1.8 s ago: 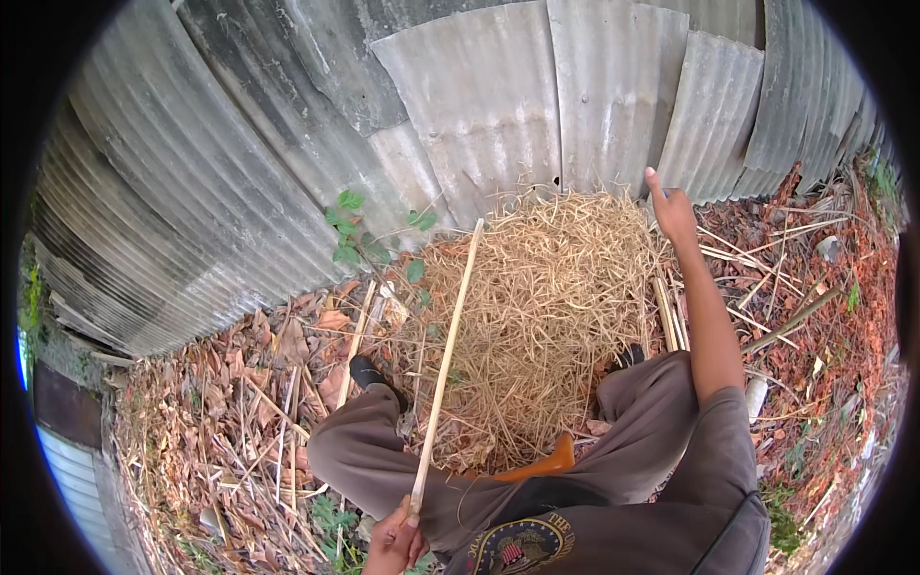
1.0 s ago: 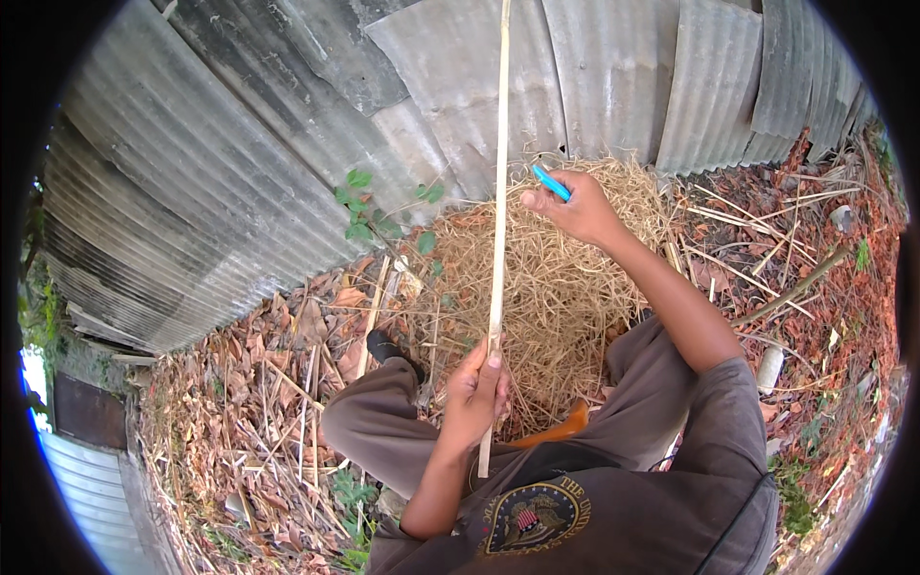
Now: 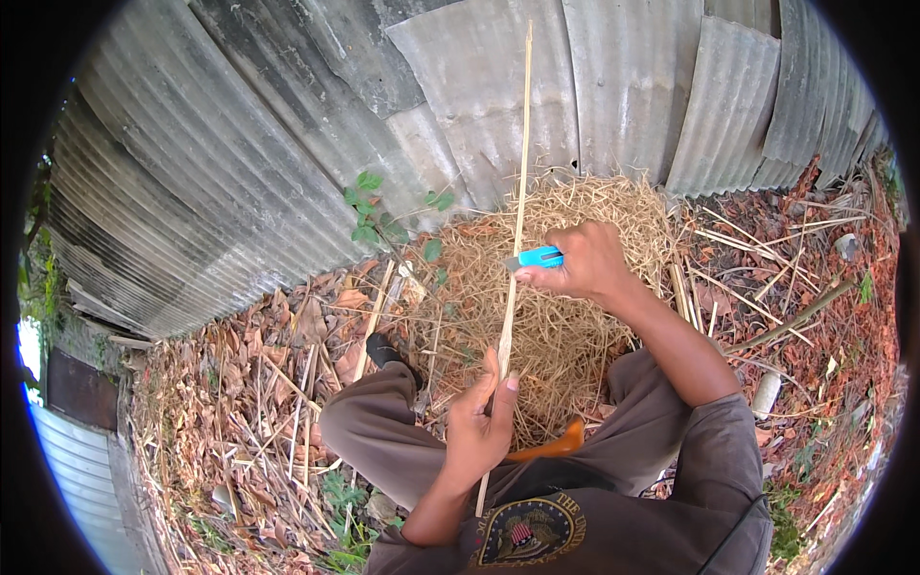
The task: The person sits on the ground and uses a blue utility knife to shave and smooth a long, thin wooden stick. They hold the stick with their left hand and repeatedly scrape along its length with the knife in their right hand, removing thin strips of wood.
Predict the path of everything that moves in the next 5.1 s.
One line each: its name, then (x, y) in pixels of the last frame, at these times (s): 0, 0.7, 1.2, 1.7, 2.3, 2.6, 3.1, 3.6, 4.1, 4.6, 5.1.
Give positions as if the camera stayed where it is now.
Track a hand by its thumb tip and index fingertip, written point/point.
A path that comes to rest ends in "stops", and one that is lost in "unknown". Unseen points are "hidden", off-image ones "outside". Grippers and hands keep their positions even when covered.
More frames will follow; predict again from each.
long thin wooden stick: (513, 280) (500, 287) (539, 333) (498, 325) (550, 388) (471, 322) (521, 319) (552, 333) (509, 312) (532, 361) (519, 373)
blue utility knife: (540, 257) (523, 293) (587, 186) (531, 249) (584, 218) (608, 204) (561, 224) (590, 189) (540, 263) (597, 190) (596, 197)
left hand: (510, 381)/(503, 352) (502, 389)/(495, 362) (523, 432)/(516, 403) (496, 424)/(487, 395) (468, 528)/(471, 509) (470, 428)/(465, 398) (506, 408)/(506, 380) (531, 435)/(525, 396) (510, 428)/(502, 394) (500, 476)/(492, 443) (482, 492)/(480, 464)
right hand: (516, 284)/(564, 262) (505, 318)/(555, 298) (558, 197)/(601, 218) (510, 270)/(563, 262) (695, 168)/(707, 199) (576, 200)/(619, 230) (535, 241)/(579, 257) (563, 201)/(606, 217) (525, 269)/(572, 264) (574, 185)/(613, 217) (575, 199)/(613, 220)

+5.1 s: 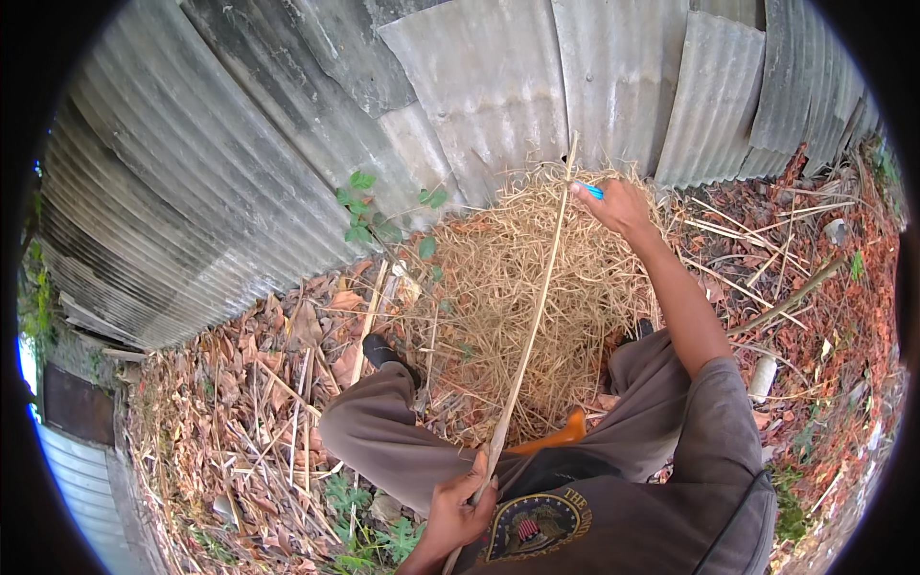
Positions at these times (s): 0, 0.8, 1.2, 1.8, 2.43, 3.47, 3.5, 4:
long thin wooden stick: (523, 364) (507, 278) (500, 201) (511, 292) (486, 309) (516, 345) (515, 347) (480, 336)
blue utility knife: (591, 190) (550, 197) (541, 241) (536, 274) (509, 313) (563, 210) (561, 213) (581, 206)
left hand: (492, 485)/(488, 456) (505, 396)/(496, 363) (568, 335)/(543, 306) (466, 357)/(453, 346) (484, 341)/(504, 359) (512, 404)/(510, 415) (512, 405)/(510, 417) (475, 387)/(506, 389)
right hand: (571, 191)/(608, 212) (554, 194)/(556, 221) (515, 255)/(522, 257) (556, 257)/(542, 249) (501, 333)/(541, 308) (542, 221)/(579, 221) (543, 222)/(580, 219) (554, 205)/(596, 233)

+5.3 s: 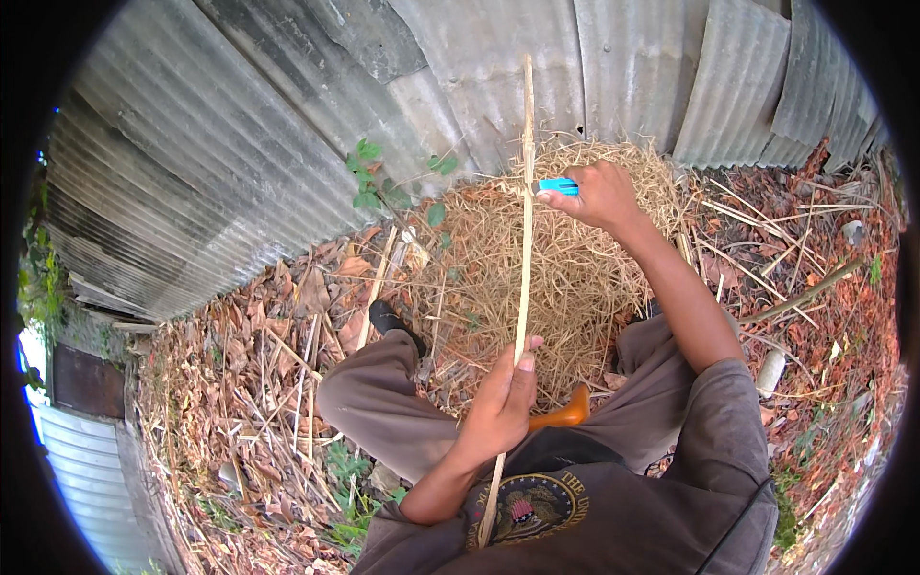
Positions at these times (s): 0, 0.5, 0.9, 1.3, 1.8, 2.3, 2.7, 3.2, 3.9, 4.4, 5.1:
long thin wooden stick: (523, 305) (532, 305) (524, 261) (509, 261) (498, 267) (502, 292) (518, 304) (524, 340) (470, 297) (485, 301) (470, 305)
blue utility knife: (558, 187) (571, 143) (653, 131) (548, 225) (532, 257) (539, 224) (558, 183) (654, 144) (542, 203) (542, 176) (589, 158)
left hand: (527, 358)/(542, 339) (538, 352)/(551, 349) (502, 332)/(534, 348) (511, 331)/(522, 321) (504, 326)/(516, 324) (502, 335)/(517, 343) (518, 343)/(527, 354) (522, 383)/(530, 396) (472, 340)/(488, 350) (482, 349)/(498, 358) (473, 355)/(492, 352)
right hand: (536, 206)/(572, 195) (558, 150)/(594, 154) (633, 114)/(654, 153) (529, 240)/(571, 235) (514, 284)/(555, 258) (521, 249)/(562, 228) (538, 198)/(576, 186) (633, 108)/(657, 138) (522, 219)/(570, 215) (519, 185)/(556, 197) (561, 157)/(605, 186)

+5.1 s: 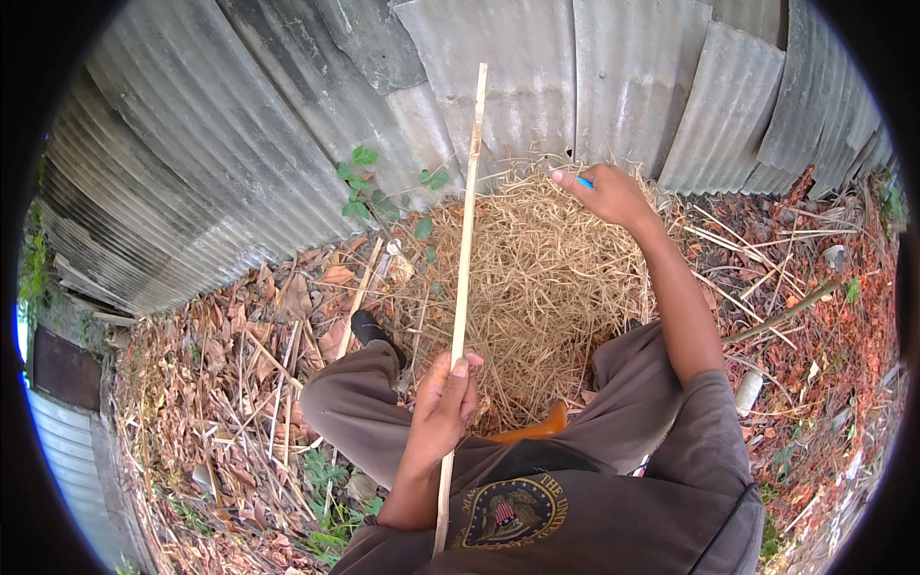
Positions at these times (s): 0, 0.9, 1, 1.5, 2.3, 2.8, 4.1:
long thin wooden stick: (460, 316) (490, 315) (490, 318) (502, 332) (475, 328) (492, 346) (465, 329)
blue utility knife: (582, 181) (522, 223) (522, 220) (566, 190) (522, 220) (555, 201) (596, 175)
left hand: (461, 365)/(480, 363) (493, 359)/(505, 362) (493, 359)/(505, 362) (501, 360)/(509, 371) (463, 401)/(476, 410) (483, 400)/(489, 409) (458, 399)/(480, 405)
right hand: (555, 178)/(595, 209) (504, 242)/(544, 233) (505, 232)/(545, 227) (551, 200)/(581, 189) (505, 236)/(543, 230) (541, 217)/(571, 195) (571, 167)/(600, 202)

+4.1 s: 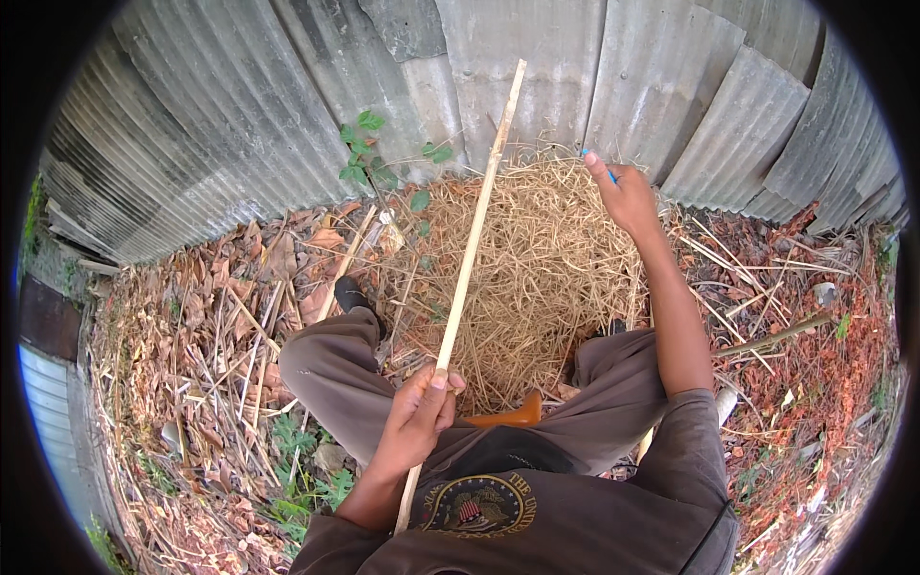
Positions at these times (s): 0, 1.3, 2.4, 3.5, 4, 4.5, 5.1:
long thin wooden stick: (457, 305) (496, 308) (476, 280) (561, 355) (486, 274) (472, 281) (484, 293)
blue utility knife: (607, 171) (557, 177) (516, 248) (687, 168) (525, 261) (518, 239) (539, 210)
left hand: (442, 377)/(463, 385) (487, 374)/(494, 384) (456, 330)/(472, 358) (500, 443)/(496, 465) (483, 331)/(491, 311) (468, 343)/(458, 318) (470, 369)/(465, 343)
right hand: (583, 158)/(606, 198) (539, 181)/(574, 189) (494, 271)/(533, 260) (680, 151)/(686, 183) (507, 283)/(551, 269) (499, 255)/(542, 245) (517, 220)/(556, 223)

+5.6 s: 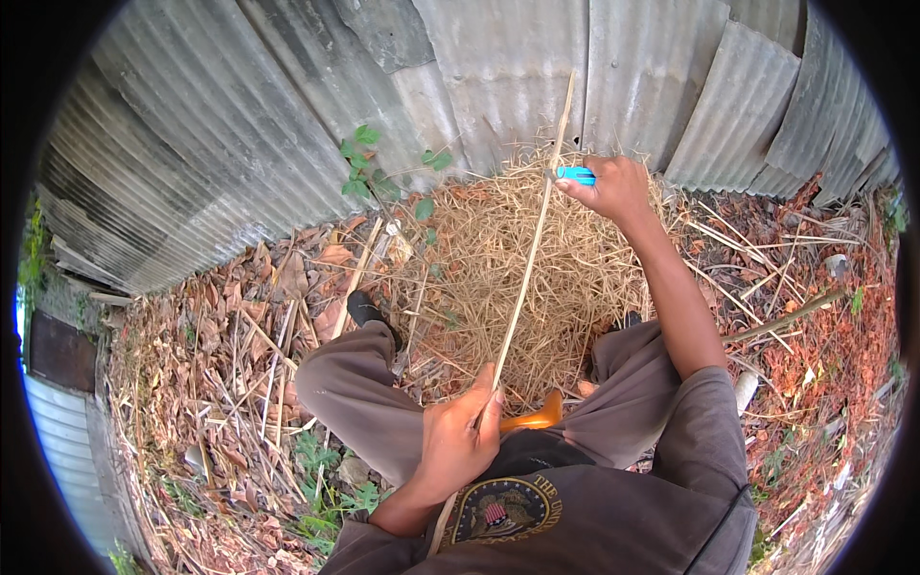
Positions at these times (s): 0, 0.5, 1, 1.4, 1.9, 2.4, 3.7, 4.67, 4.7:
long thin wooden stick: (513, 322) (454, 310) (469, 305) (473, 308) (519, 345) (496, 320) (483, 313) stops
blue utility knife: (575, 175) (562, 199) (514, 250) (511, 240) (622, 143) (599, 180) (522, 256) (523, 249) (522, 245)
left hand: (495, 397)/(491, 372) (445, 362)/(456, 347) (463, 361)/(475, 342) (469, 361)/(480, 341) (501, 406)/(510, 382) (474, 392)/(499, 384) (464, 361)/(474, 380) (464, 354)/(483, 375) (466, 354)/(484, 375)
right hand: (555, 179)/(591, 181) (539, 206)/(580, 224) (494, 276)/(534, 263) (496, 251)/(538, 243) (611, 133)/(635, 164) (573, 175)/(606, 205) (505, 260)/(546, 259) (501, 278)/(544, 259) (503, 266)/(547, 251)

